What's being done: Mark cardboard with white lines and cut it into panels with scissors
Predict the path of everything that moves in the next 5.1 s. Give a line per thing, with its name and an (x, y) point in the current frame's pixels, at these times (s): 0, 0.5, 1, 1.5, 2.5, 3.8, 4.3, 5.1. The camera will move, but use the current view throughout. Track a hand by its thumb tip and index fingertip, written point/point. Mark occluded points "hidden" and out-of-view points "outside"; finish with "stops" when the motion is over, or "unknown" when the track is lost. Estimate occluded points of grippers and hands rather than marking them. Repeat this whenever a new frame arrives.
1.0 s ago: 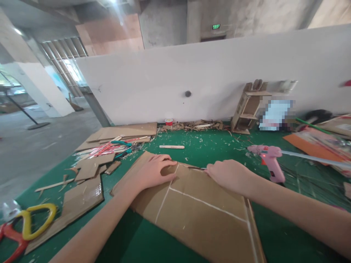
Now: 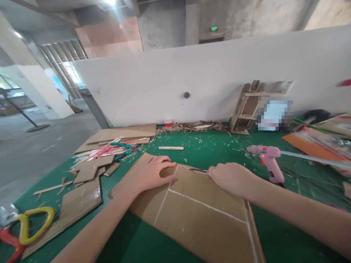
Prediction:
slim silver craft knife: (202, 171) (204, 171) (204, 172) (206, 172) (206, 170) (208, 171) (210, 172) (210, 173)
right hand: (217, 176)/(217, 179) (219, 177)/(217, 180) (219, 177)/(219, 180) (221, 178)/(219, 180) (220, 175)/(220, 177) (218, 175)/(221, 178) (225, 177)/(224, 179) (227, 178)/(225, 181)

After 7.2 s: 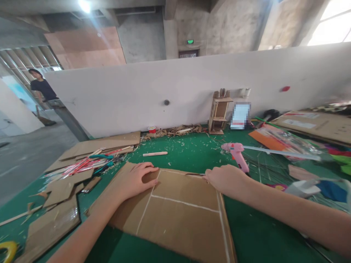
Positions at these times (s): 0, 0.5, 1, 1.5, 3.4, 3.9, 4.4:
slim silver craft knife: (199, 175) (200, 175) (221, 172) hidden (197, 161) stops
right hand: (212, 178)/(213, 181) (208, 178)/(213, 181) (246, 181)/(225, 176) unknown

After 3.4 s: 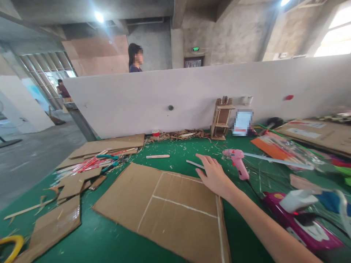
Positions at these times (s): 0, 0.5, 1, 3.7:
right hand: (201, 168)/(197, 155) (202, 163)/(200, 153) (154, 198)/(150, 182) (197, 173)/(197, 180)

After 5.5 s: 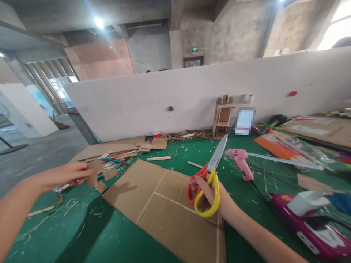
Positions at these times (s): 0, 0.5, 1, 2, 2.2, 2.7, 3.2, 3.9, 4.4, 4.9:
cardboard sheet marked with white lines: (167, 207) (167, 207) (167, 207) (166, 199) (163, 192) (124, 134) (129, 122) (128, 123) stops
scissors with red and yellow handles: (209, 174) (210, 174) (209, 174) (211, 175) (212, 174) (212, 168) (208, 168) (203, 167) (198, 163) (194, 163)
bunch of small cardboard scraps: (94, 174) (172, 132) (174, 135) (174, 135) (174, 135) (174, 135) hidden hidden hidden hidden
left hand: (105, 171)/(97, 173) (164, 145)/(161, 140) (152, 167)/(152, 155) (117, 191)/(116, 189) (134, 188)/(132, 185) (106, 140)/(106, 138) (119, 131)/(113, 126) unknown
right hand: (195, 176)/(194, 182) (195, 176)/(195, 183) (194, 177)/(194, 182) (199, 187)/(199, 187) (201, 185)/(200, 187) (198, 175)/(204, 182) unknown

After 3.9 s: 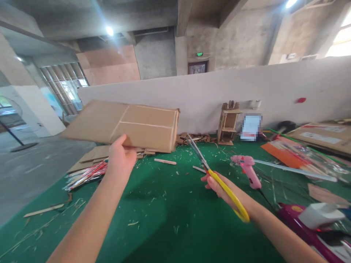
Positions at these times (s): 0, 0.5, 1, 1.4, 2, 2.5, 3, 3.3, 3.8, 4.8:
cardboard sheet marked with white lines: (141, 127) (140, 128) (139, 129) (141, 130) (142, 133) (144, 132) (148, 133) (150, 133) (150, 134) (143, 119)
scissors with red and yellow handles: (211, 173) (205, 169) (201, 168) (201, 167) (203, 169) (207, 167) (208, 169) (210, 169) (209, 172) (197, 182)
right hand: (207, 179)/(204, 182) (202, 168)/(195, 175) (197, 166)/(190, 174) (197, 166)/(193, 177) (198, 169)/(198, 183) (202, 169)/(207, 185) (204, 169)/(204, 185) (205, 169)/(211, 186) (205, 169)/(202, 183) (199, 179)/(188, 194)

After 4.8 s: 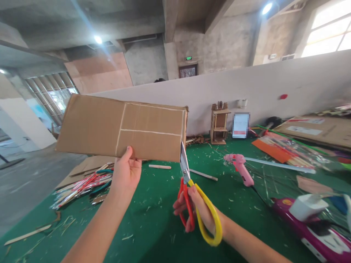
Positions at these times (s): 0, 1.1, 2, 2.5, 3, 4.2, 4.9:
cardboard sheet marked with white lines: (125, 129) (140, 136) (113, 144) (123, 151) (119, 150) (124, 149) (120, 127)
scissors with red and yellow handles: (189, 186) (191, 184) (182, 187) (193, 183) (195, 182) (192, 183) (201, 173)
left hand: (131, 147)/(128, 142) (146, 151)/(147, 150) (154, 153)/(153, 152) (169, 162)/(167, 160) (170, 163)/(167, 160) (165, 161)/(163, 158) (138, 154)/(133, 145)
right hand: (191, 183)/(181, 199) (189, 184)/(177, 193) (183, 194)/(172, 198) (190, 183)/(182, 196) (189, 185)/(189, 200) (189, 188)/(183, 201) (199, 169)/(191, 182)

